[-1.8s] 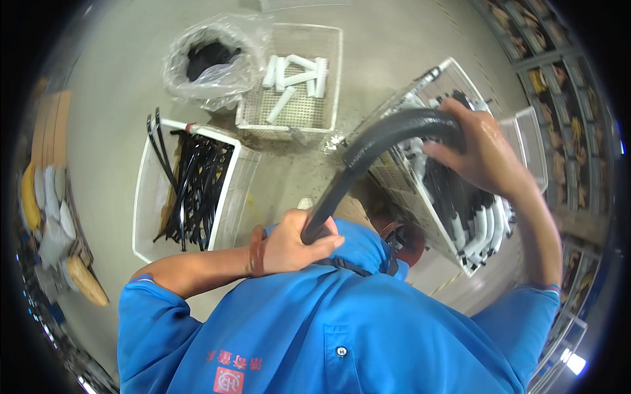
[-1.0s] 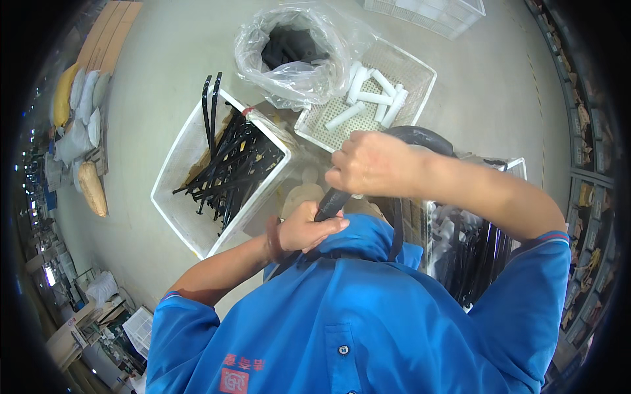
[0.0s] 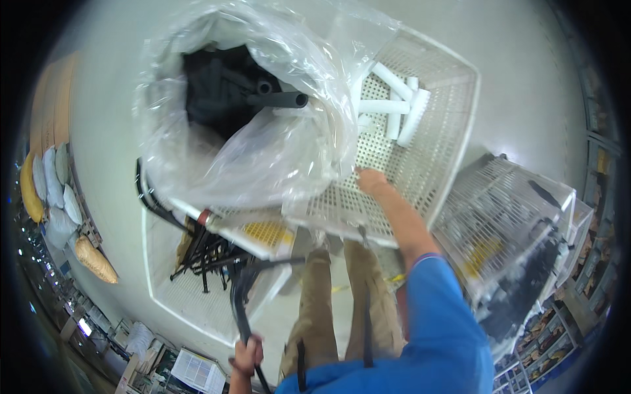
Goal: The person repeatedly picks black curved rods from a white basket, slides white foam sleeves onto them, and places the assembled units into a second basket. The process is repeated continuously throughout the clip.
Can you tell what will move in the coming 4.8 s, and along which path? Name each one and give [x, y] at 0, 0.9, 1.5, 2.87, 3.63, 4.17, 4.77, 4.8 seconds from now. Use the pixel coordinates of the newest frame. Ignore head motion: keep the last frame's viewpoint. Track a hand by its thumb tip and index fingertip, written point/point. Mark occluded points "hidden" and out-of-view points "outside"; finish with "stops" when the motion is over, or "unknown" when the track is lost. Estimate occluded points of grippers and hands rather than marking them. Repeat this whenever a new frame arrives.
curved black metal rod: [245, 333] [231, 322] [264, 393] outside outside outside [512, 315] [512, 312]
black foam grip: [241, 281] [222, 234] [288, 355] outside outside hidden hidden hidden
white foam sleeve: [363, 123] [413, 234] [458, 324] outside outside outside [515, 355] [514, 352]
left hand: [253, 338]/[260, 343] [236, 320]/[254, 327] outside outside outside outside [376, 360]/[376, 355] [361, 358]/[359, 354]
right hand: [354, 180]/[357, 170] [425, 262]/[431, 237] [465, 336]/[483, 331] outside outside outside [508, 344]/[514, 339] [506, 343]/[513, 337]

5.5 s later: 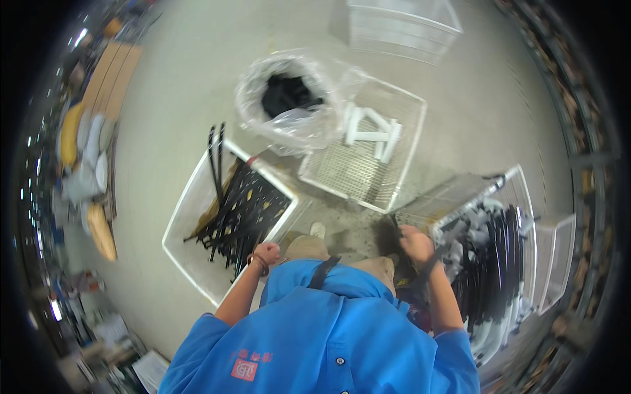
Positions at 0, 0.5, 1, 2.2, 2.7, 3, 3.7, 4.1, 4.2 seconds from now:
curved black metal rod: [220, 182] [220, 182] [220, 182] [293, 237] [281, 244] [286, 281] [299, 290] [370, 307] [391, 318]
black foam grip: hidden hidden hidden hidden hidden hidden [397, 315] [404, 357] [406, 374]
left hand: [277, 249]/[278, 250] [271, 300]/[274, 301] [269, 237]/[267, 238] [300, 247]/[301, 235] [303, 259]/[293, 261] [314, 300]/[306, 299] [330, 309]/[322, 309] [389, 329]/[380, 330] [406, 340]/[398, 341]
right hand: [408, 242]/[407, 230] [295, 160]/[294, 161] [261, 194]/[259, 191] [313, 234]/[312, 222] [381, 336]/[384, 332] [395, 319]/[404, 316] [395, 315]/[401, 315] [399, 361]/[405, 356] [404, 374]/[414, 369]

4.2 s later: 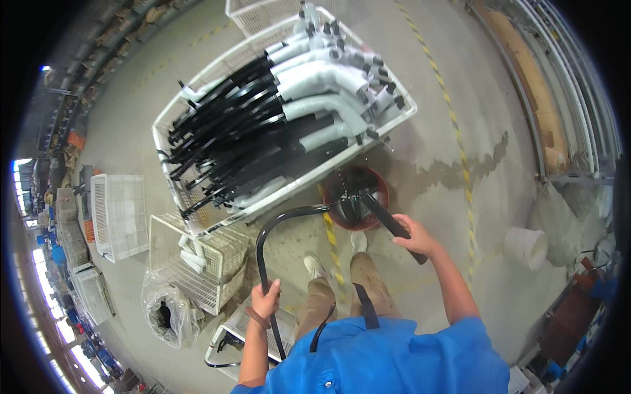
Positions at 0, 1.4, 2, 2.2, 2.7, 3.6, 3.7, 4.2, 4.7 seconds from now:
curved black metal rod: [265, 288] [263, 301] [280, 319] [275, 316] [289, 320] [284, 343] [281, 346] [234, 369] [221, 381]
black foam grip: [394, 228] [395, 215] [430, 243] [410, 224] [348, 274] [276, 273] [260, 298] [163, 328] [177, 336]
left hand: [278, 281]/[276, 292] [286, 305]/[280, 319] [302, 325]/[298, 337] [301, 325]/[298, 336] [319, 333]/[313, 338] [297, 363]/[294, 356] [296, 370]/[292, 363] [240, 389]/[239, 384] [235, 386]/[239, 383]
right hand: [389, 236]/[389, 212] [383, 220]/[378, 195] [406, 260]/[385, 244] [370, 241]/[372, 223] [332, 308]/[324, 288] [317, 272]/[272, 244] [312, 301]/[254, 270] [175, 327]/[152, 321] [187, 346]/[180, 337]

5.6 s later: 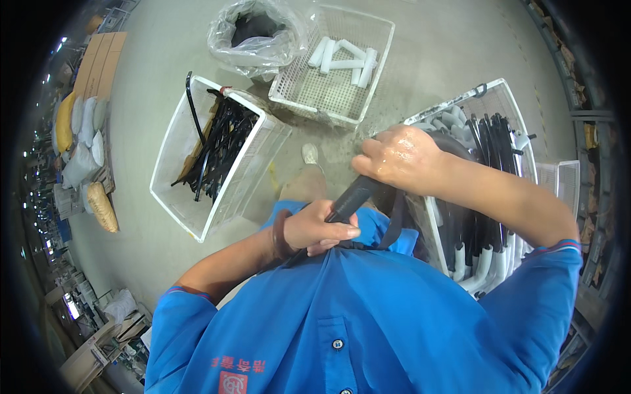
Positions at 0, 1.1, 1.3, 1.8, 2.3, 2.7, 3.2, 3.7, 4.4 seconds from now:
curved black metal rod: [333, 218] [258, 156] [261, 176] [249, 131] [245, 81] [265, 108] [302, 158] [334, 178] [321, 169]
black foam grip: [399, 158] [275, 93] [279, 114] [275, 68] [283, 9] [305, 25] [363, 105] [366, 180] hidden
white foam sleeve: [368, 67] [368, 67] [369, 68] [340, 72] [400, 38] [409, 60] [439, 162] [457, 188] [463, 197]
left hand: [357, 232]/[351, 232] [263, 107]/[273, 115] [265, 124]/[279, 130] [257, 83]/[274, 89] [250, 35]/[271, 47] [259, 66]/[276, 84] [301, 138]/[301, 158] [354, 203]/[348, 201] [365, 209]/[364, 205]
right hand: [382, 171]/[378, 166] [341, 73]/[348, 66] [357, 79]/[366, 75] [341, 83]/[350, 79] [408, 56]/[407, 40] [421, 90]/[423, 61] [423, 169]/[437, 141] [441, 182]/[446, 167] [387, 178]/[389, 175]

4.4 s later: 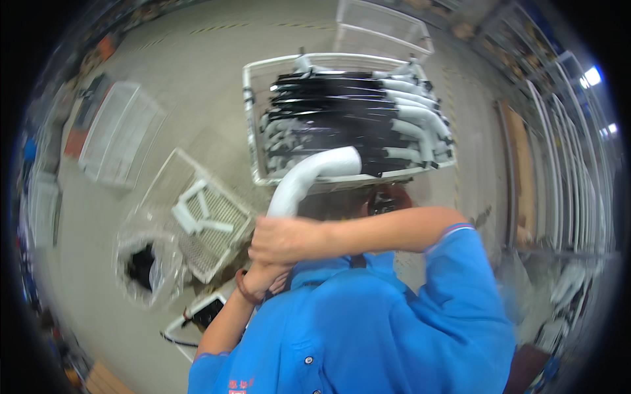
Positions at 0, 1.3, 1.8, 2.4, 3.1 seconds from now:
curved black metal rod: [271, 271] [349, 104] hidden hidden hidden
white foam sleeve: [306, 171] [412, 115] hidden hidden hidden
curved black metal rod: [189, 345] [189, 345] [189, 345] [203, 354] [191, 329]
left hand: [293, 262]/[291, 261] [274, 313]/[276, 315] [285, 348]/[288, 347] [254, 325]/[257, 325] [221, 337]/[207, 344]
right hand: [271, 238]/[269, 236] [333, 115]/[327, 106] [231, 298]/[231, 298] [193, 341]/[192, 344] [191, 301]/[185, 296]

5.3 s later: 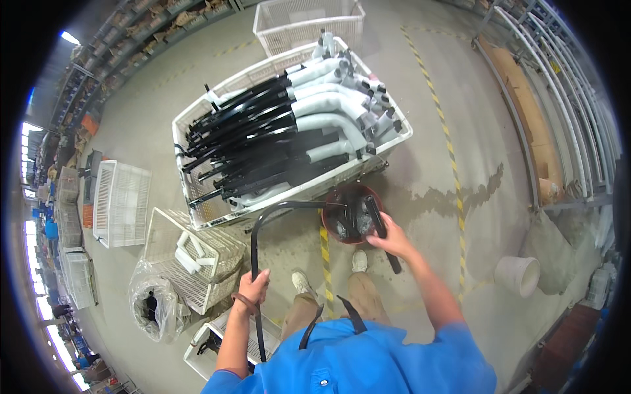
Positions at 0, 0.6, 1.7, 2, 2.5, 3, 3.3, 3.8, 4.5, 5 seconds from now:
curved black metal rod: [254, 273] [258, 322] [317, 363] [245, 368] [178, 385] [155, 357] [139, 337] [140, 337] [232, 353] [180, 327]
black foam grip: [384, 234] [381, 206] [332, 246] [295, 235] [174, 288] [168, 304] [161, 298] [149, 310] [231, 339] [185, 316]
white foam sleeve: [204, 262] [204, 262] [204, 262] [204, 262] [204, 262] [204, 262] [204, 262] [204, 262] [206, 261] [177, 252]
left hand: [268, 271]/[266, 282] [265, 293]/[262, 305] [323, 321]/[321, 327] [286, 319]/[282, 332] [236, 364]/[236, 359] [197, 341]/[203, 340] [180, 319]/[186, 321] [174, 327]/[177, 328] [225, 350]/[228, 350] [183, 330]/[192, 329]
right hand: [374, 235]/[378, 216] [372, 211]/[369, 197] [308, 311]/[304, 304] [285, 262]/[258, 254] [185, 311]/[189, 297] [170, 306]/[168, 308] [167, 302]/[161, 294] [154, 301]/[146, 305] [225, 267]/[222, 262] [188, 255]/[191, 254]

